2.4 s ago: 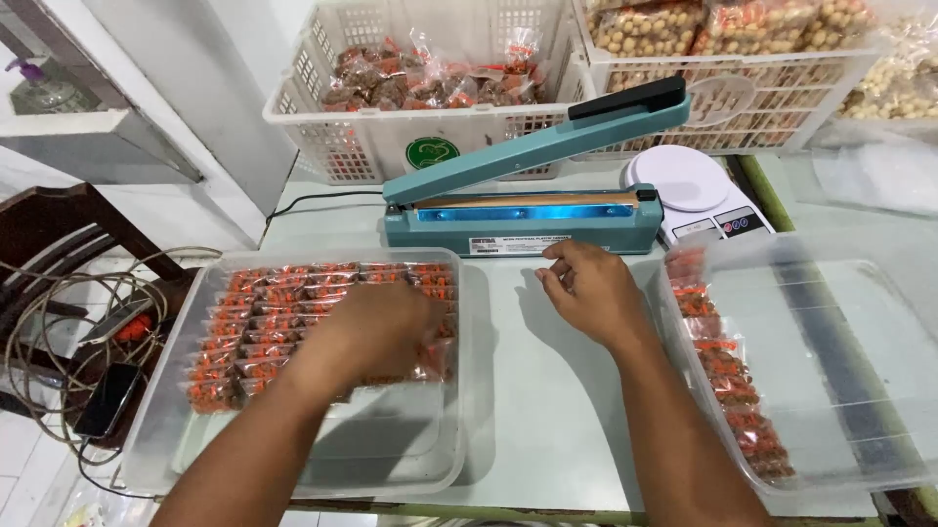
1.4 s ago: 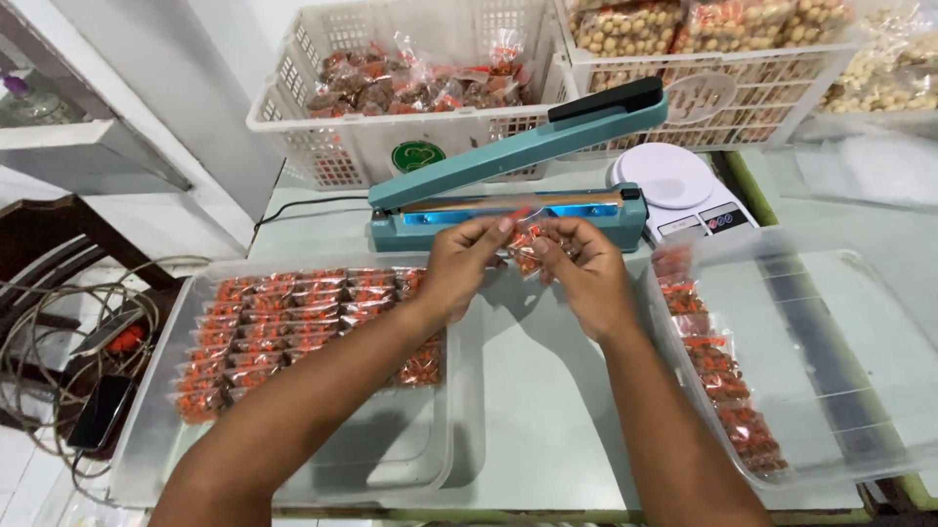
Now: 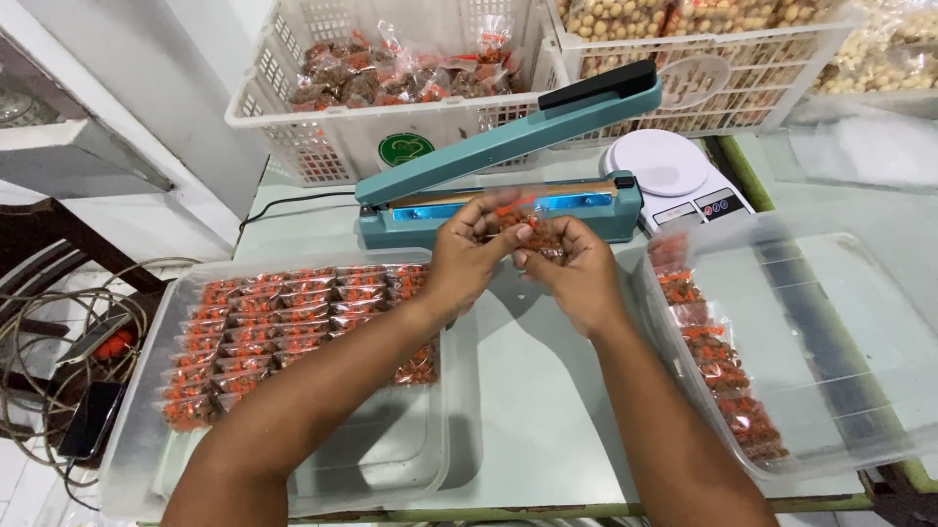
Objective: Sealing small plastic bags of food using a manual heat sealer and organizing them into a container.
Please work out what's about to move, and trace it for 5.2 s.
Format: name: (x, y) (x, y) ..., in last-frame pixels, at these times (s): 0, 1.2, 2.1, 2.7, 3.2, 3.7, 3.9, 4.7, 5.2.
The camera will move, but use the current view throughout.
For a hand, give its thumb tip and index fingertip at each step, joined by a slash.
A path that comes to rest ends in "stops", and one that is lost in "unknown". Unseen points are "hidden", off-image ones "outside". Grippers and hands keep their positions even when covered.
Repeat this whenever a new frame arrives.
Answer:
left hand: (532, 228)/(518, 193) (530, 230)/(524, 217) (533, 235)/(520, 215) (535, 230)/(533, 221) (530, 231)/(521, 232) (535, 236)/(525, 217) (525, 231)/(517, 217) (535, 240)/(529, 223) (537, 242)/(527, 223)
right hand: (515, 253)/(528, 232) (534, 243)/(531, 233) (523, 257)/(535, 230) (521, 254)/(530, 244) (541, 234)/(544, 234) (546, 228)/(546, 224) stops

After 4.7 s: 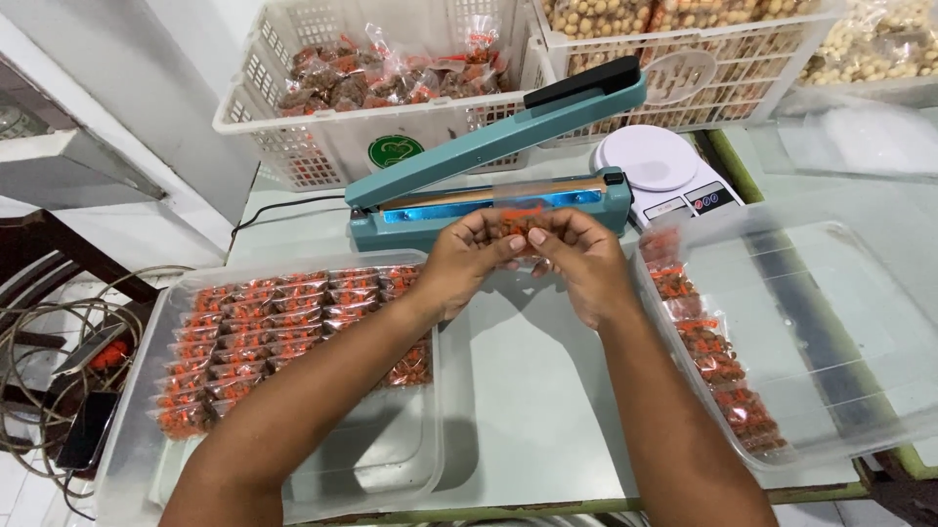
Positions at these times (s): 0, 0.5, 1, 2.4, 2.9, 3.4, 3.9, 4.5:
small clear snack bag with orange label: (519, 228) (515, 228) (518, 233) (522, 238) (522, 236) (515, 248) stops
left hand: (525, 237)/(519, 221) (527, 240)/(517, 220) (520, 231)/(518, 225) (514, 213)/(514, 216) (503, 209)/(513, 225) (501, 216)/(497, 238) (489, 208)/(492, 231) (487, 215)/(490, 249)
right hand: (533, 231)/(532, 220) (531, 228)/(530, 223) (528, 233)/(534, 227) (550, 217)/(546, 218) (551, 217)/(545, 227) (542, 227)/(539, 246) (544, 218)/(536, 235) (546, 218)/(537, 249)

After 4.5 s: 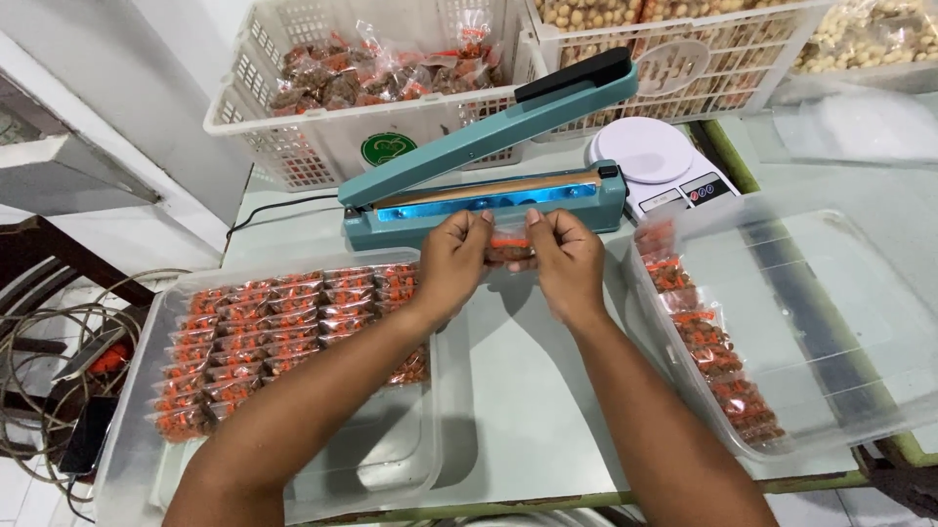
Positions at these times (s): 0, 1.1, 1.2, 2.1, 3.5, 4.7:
small clear snack bag with orange label: (509, 243) (506, 229) (503, 225) (485, 216) (474, 214) (485, 216)
teal heat sealer lever with black grip: (488, 132) (488, 132) (488, 132) (488, 132) (488, 132) (478, 164)
left hand: (480, 212)/(483, 246) (507, 230)/(500, 232) (500, 228)/(497, 231) (481, 213)/(492, 234) (477, 218)/(494, 238) (479, 220)/(491, 231)
right hand: (538, 213)/(530, 245) (516, 224)/(517, 225) (513, 221)/(515, 223) (507, 231)/(514, 219) (490, 208)/(478, 184) (508, 141)/(534, 97)

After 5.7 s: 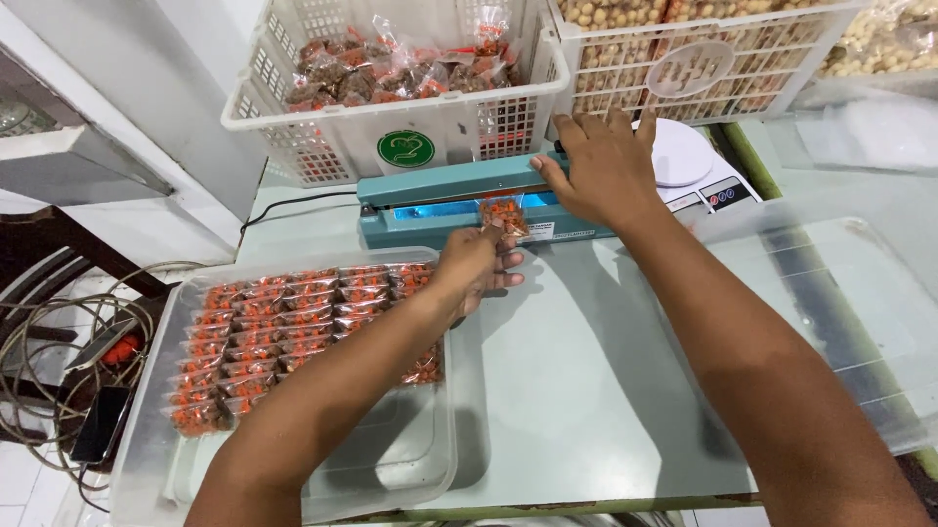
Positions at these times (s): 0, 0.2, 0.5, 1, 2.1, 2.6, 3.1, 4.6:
left hand: (496, 221)/(508, 237) (495, 221)/(508, 238) (494, 221)/(509, 238) (510, 243)/(518, 266) (521, 235)/(490, 158) (518, 234)/(493, 158) (520, 234)/(493, 159) (524, 254)/(494, 159)
right hand: (542, 155)/(559, 118) (543, 158)/(557, 120) (544, 158)/(557, 119) (537, 167)/(558, 121) (531, 177)/(555, 122) stops

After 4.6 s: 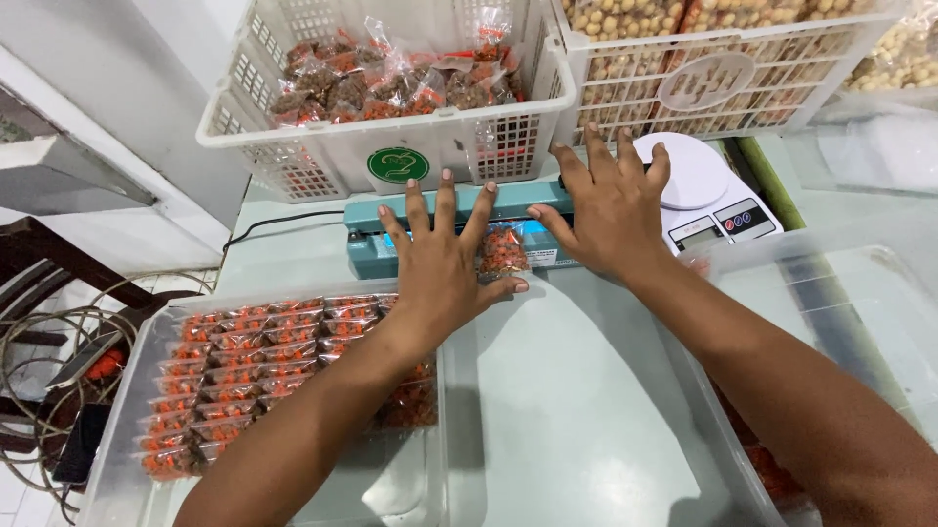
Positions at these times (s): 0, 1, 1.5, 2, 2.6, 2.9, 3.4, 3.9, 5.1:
small clear snack bag with orange label: (503, 249) (508, 248) (504, 252) (505, 250) (511, 250) (506, 247) (519, 235) (529, 261) (499, 273)
teal heat sealer lever with black grip: (491, 203) (495, 202) (498, 187) (497, 166) (510, 165) stops
left hand: (523, 287)/(492, 185) (486, 282)/(490, 253) (484, 262)/(493, 256) (489, 255)/(486, 266) (490, 269)/(486, 252) (495, 268)/(485, 259) (508, 286)/(474, 289) (512, 275)/(510, 258) (490, 291)/(488, 276)
right hand: (531, 204)/(560, 149) (533, 202)/(564, 143) (529, 183)/(558, 114) (511, 137)/(561, 90) (505, 238)/(528, 267) (507, 236)/(515, 250) (530, 228)/(537, 241) (541, 274)/(554, 262) (497, 311)/(506, 290)

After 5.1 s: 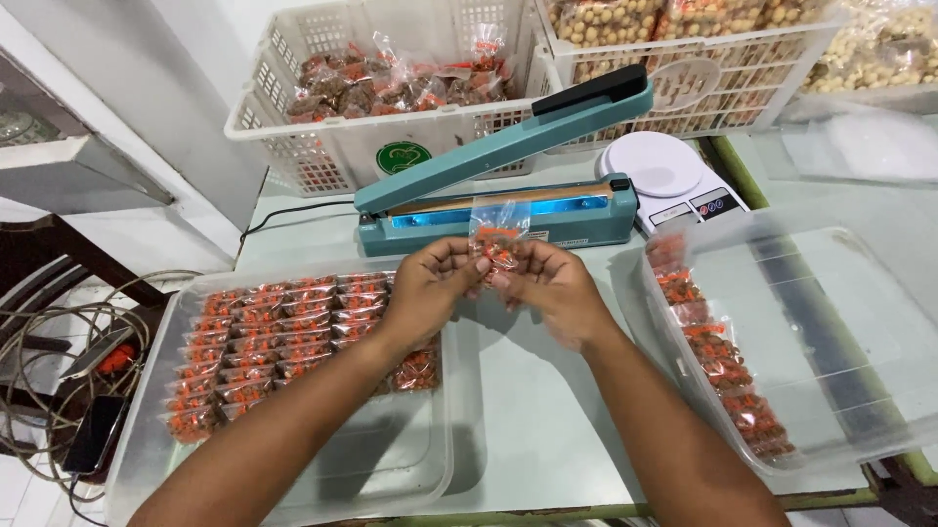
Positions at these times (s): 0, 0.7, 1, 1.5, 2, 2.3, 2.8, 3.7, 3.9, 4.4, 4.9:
small clear snack bag with orange label: (497, 244) (492, 271) (493, 275) (498, 271) (496, 267) (489, 267) (518, 274) (513, 302) (519, 294) (511, 296) (505, 279)
left hand: (489, 259)/(487, 249) (499, 270)/(490, 282) (511, 269)/(503, 272) (497, 262)/(495, 256) (495, 266)/(490, 254) (480, 263)/(482, 245) (485, 273)/(490, 239) (498, 296)/(503, 296) (487, 286)/(496, 286) (493, 280)/(504, 283) (497, 291)/(506, 289)
right hand: (496, 277)/(503, 261) (500, 268)/(507, 284) (504, 268)/(512, 279) (510, 264)/(515, 261) (537, 253)/(533, 253) (532, 260)/(526, 255) (512, 273)/(519, 270) (520, 283)/(533, 287) (525, 282)/(536, 283) (532, 283)/(510, 286) (522, 282)/(520, 279)

